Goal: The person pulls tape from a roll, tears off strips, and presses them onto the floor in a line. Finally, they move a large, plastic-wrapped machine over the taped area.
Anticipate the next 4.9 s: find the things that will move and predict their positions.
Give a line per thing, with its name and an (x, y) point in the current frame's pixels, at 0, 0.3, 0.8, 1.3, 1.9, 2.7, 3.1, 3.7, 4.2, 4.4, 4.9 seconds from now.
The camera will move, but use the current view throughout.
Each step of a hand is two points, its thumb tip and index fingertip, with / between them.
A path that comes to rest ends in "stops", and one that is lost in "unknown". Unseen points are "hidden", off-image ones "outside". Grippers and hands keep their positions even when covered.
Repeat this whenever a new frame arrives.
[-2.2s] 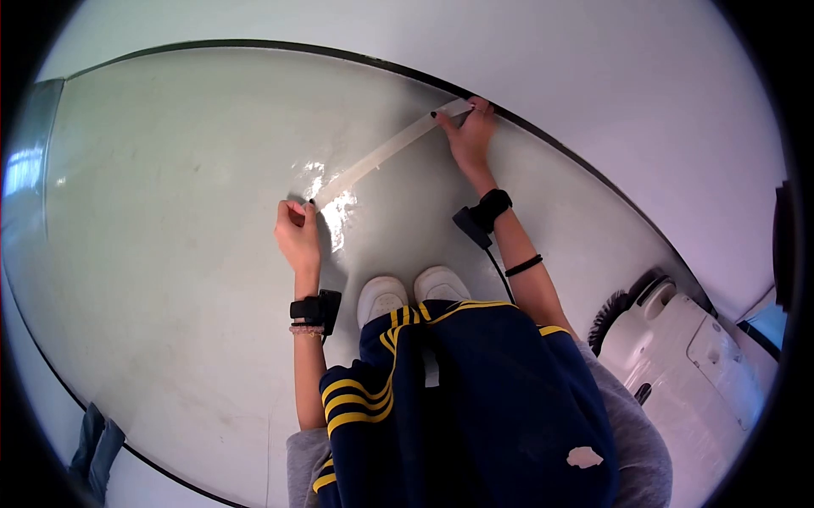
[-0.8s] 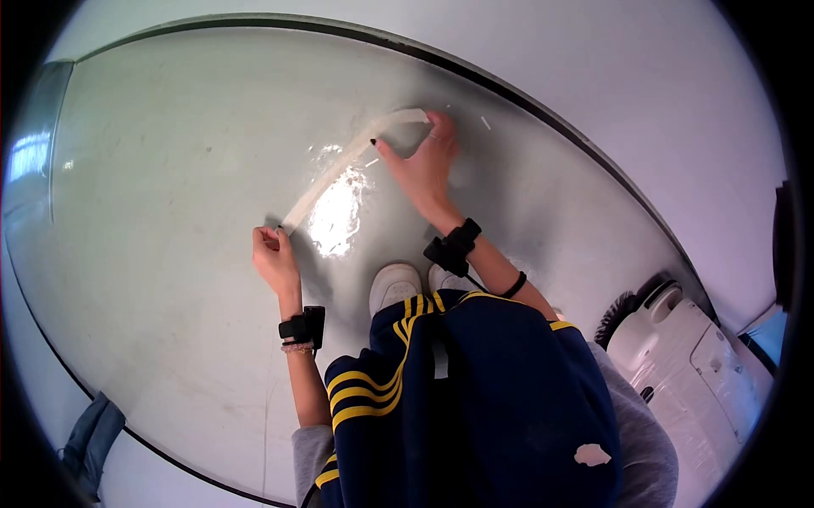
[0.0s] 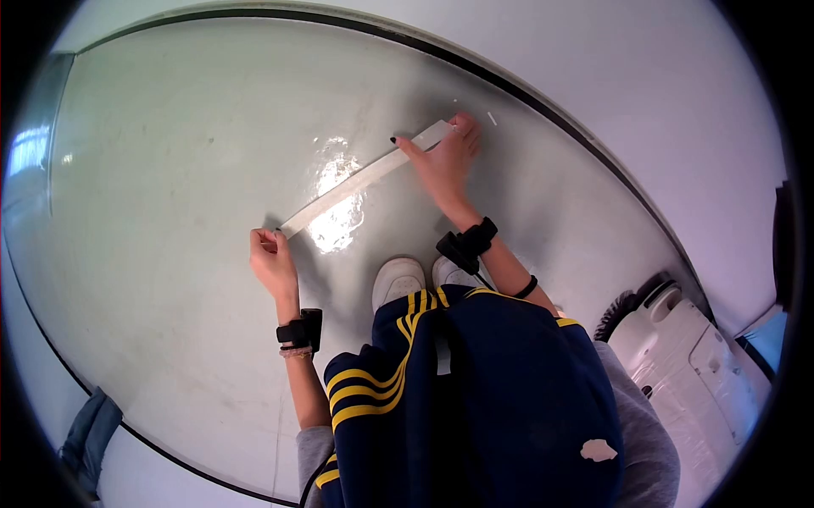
strip of masking tape: (362, 179) (361, 179) (355, 183) (354, 182) (358, 179) (382, 172) (395, 173) (393, 164) (406, 136) (419, 144) (436, 155)
left hand: (277, 229)/(275, 238) (278, 229)/(274, 238) (278, 232)/(276, 240) (276, 231)/(274, 239) (275, 232)/(274, 240) (287, 216)/(282, 226) (313, 205)/(294, 209) (283, 196)/(272, 206) (303, 170)/(295, 180) (306, 171)/(298, 183) (319, 169)/(306, 176)
right hand: (401, 138)/(449, 116) (403, 143)/(445, 119) (385, 174)/(389, 134) (373, 193)/(373, 154) (432, 126)/(443, 109) (488, 135)/(489, 133) (517, 137)/(520, 132) (501, 136)/(505, 134) (507, 106)/(512, 106) (528, 128)/(534, 130) (531, 147)/(536, 152)

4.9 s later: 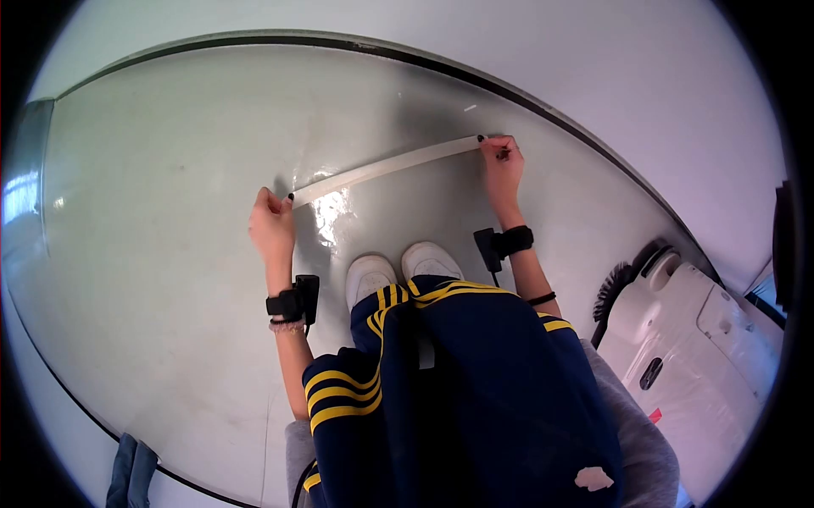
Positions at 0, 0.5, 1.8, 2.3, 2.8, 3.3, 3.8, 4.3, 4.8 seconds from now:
strip of masking tape: (385, 166) (388, 181) (404, 173) (496, 214) (413, 188) (415, 136) (428, 137) (451, 138) (518, 156)
left hand: (287, 196)/(278, 203) (293, 195)/(281, 205) (326, 190)/(320, 198) (510, 291)/(502, 284) (334, 177)/(318, 191) (339, 122)/(326, 125) (340, 125)/(329, 127) (420, 154)/(415, 150) (506, 213)/(505, 205)
right hand: (478, 140)/(484, 144) (476, 159)/(485, 150) (514, 196)/(511, 168) (485, 193)/(476, 171) (499, 182)/(493, 173) (482, 140)/(492, 125) (398, 171)/(399, 131) (522, 183)/(532, 160) (521, 186)/(536, 156)

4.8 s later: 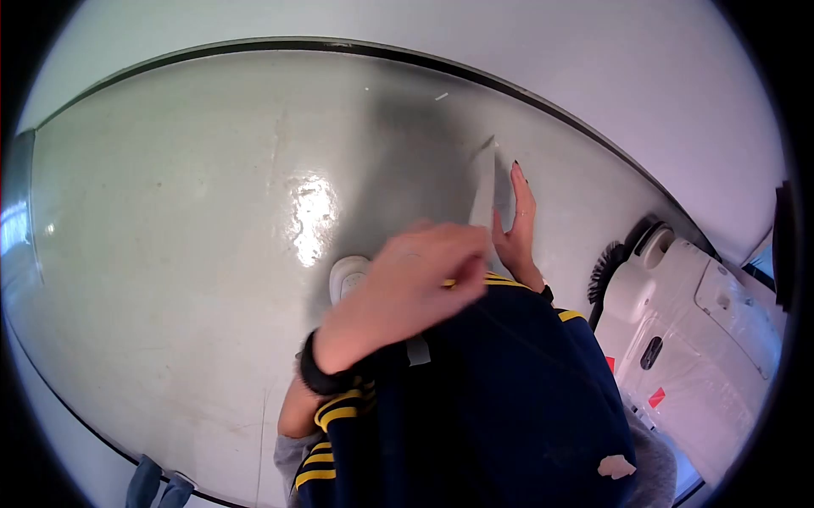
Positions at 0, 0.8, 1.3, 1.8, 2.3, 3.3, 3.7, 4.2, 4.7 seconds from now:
strip of masking tape: (483, 203) (364, 217) (378, 115) (375, 100) (356, 95) (517, 204) (413, 122) (406, 91) (406, 95)
left hand: (474, 273)/(471, 264) (340, 270)/(329, 268) (312, 87)/(284, 91) (316, 80)/(297, 81) (313, 82)/(297, 80) (568, 299)/(560, 287) (344, 78)/(334, 75) (344, 61)/(339, 56) (335, 64)/(329, 57)
right hand: (496, 201)/(510, 167) (346, 222)/(326, 203) (447, 143)/(444, 135) (440, 110)/(452, 94) (372, 136)/(372, 96) (497, 184)/(511, 156) (470, 165)/(470, 150) (455, 111)/(471, 91) (383, 122)/(383, 81)

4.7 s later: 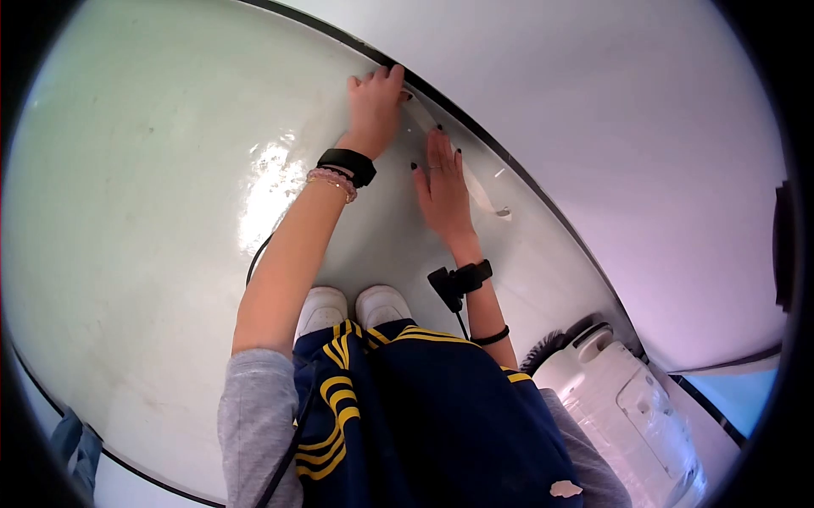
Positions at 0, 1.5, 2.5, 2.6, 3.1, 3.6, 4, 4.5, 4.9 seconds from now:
strip of masking tape: (452, 152) (436, 251) (500, 195) (512, 188) (513, 193) (516, 200) (507, 192) (526, 210) (493, 246)
left hand: (401, 89)/(400, 81) (446, 240)/(436, 239) (450, 142)/(441, 138) (465, 138)/(458, 134) (463, 151)/(463, 140) (462, 149)/(461, 138) (460, 149)/(458, 140) (479, 184)/(478, 182) (432, 237)/(422, 230)
right hand: (419, 167)/(438, 130) (456, 269)/(438, 273) (553, 231)/(552, 227) (558, 223)/(557, 223) (554, 225)/(562, 220) (472, 197)/(483, 169) (532, 227)/(544, 212) (538, 244)/(553, 235) (527, 246)/(554, 233)

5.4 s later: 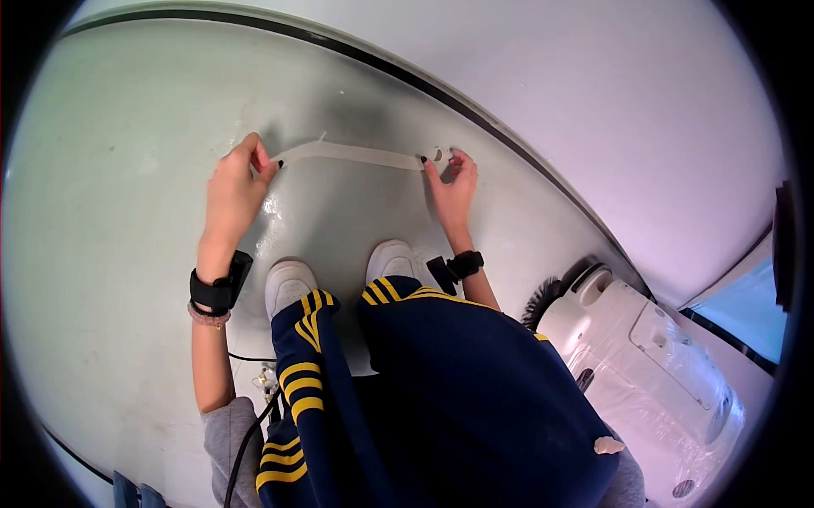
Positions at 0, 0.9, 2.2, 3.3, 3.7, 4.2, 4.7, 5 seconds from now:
strip of masking tape: (354, 154) (344, 102) (359, 102) (430, 166) (453, 176) (449, 283) (562, 308) (568, 316)
left hand: (271, 160)/(257, 161) (248, 95)/(240, 97) (276, 98)/(270, 98) (449, 247)/(445, 241) (459, 301)/(457, 291) (465, 313)/(464, 301) (623, 310)/(631, 309) (615, 276)/(620, 274)
right hand: (433, 162)/(451, 149) (434, 116)/(442, 105) (435, 144)/(443, 118) (394, 162)/(408, 124) (455, 154)/(483, 144) (442, 246)/(402, 256) (525, 315)/(516, 303) (539, 350)/(538, 342)

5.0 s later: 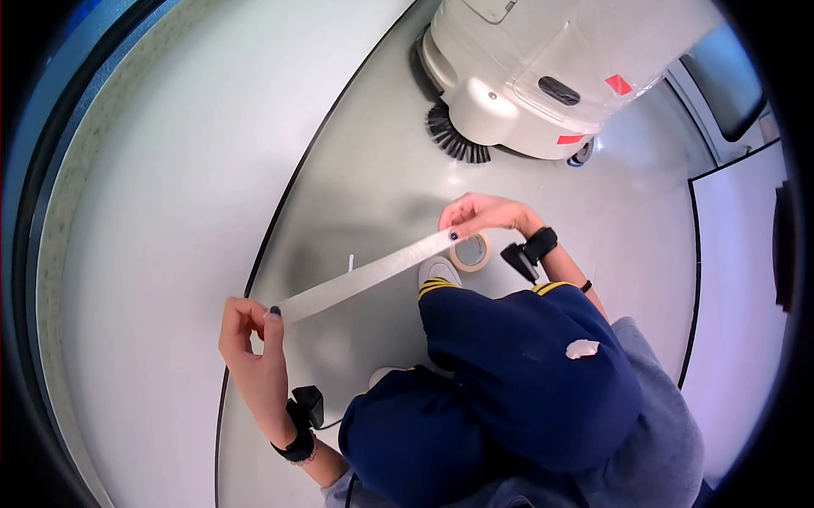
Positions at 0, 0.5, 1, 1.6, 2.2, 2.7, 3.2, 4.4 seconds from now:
strip of masking tape: (365, 277) (340, 222) (326, 191) (323, 198) (326, 194) (330, 180) (330, 182) (440, 183)
left hand: (272, 312)/(264, 321) (295, 288)/(292, 292) (296, 247)/(287, 245) (294, 246)/(289, 244) (304, 250)/(288, 253) (307, 248)/(289, 251) (299, 245)/(288, 251) (413, 192)/(408, 195)
right hand: (453, 237)/(445, 236) (382, 156)/(378, 152) (343, 162)/(343, 127) (360, 165)/(346, 149) unknown

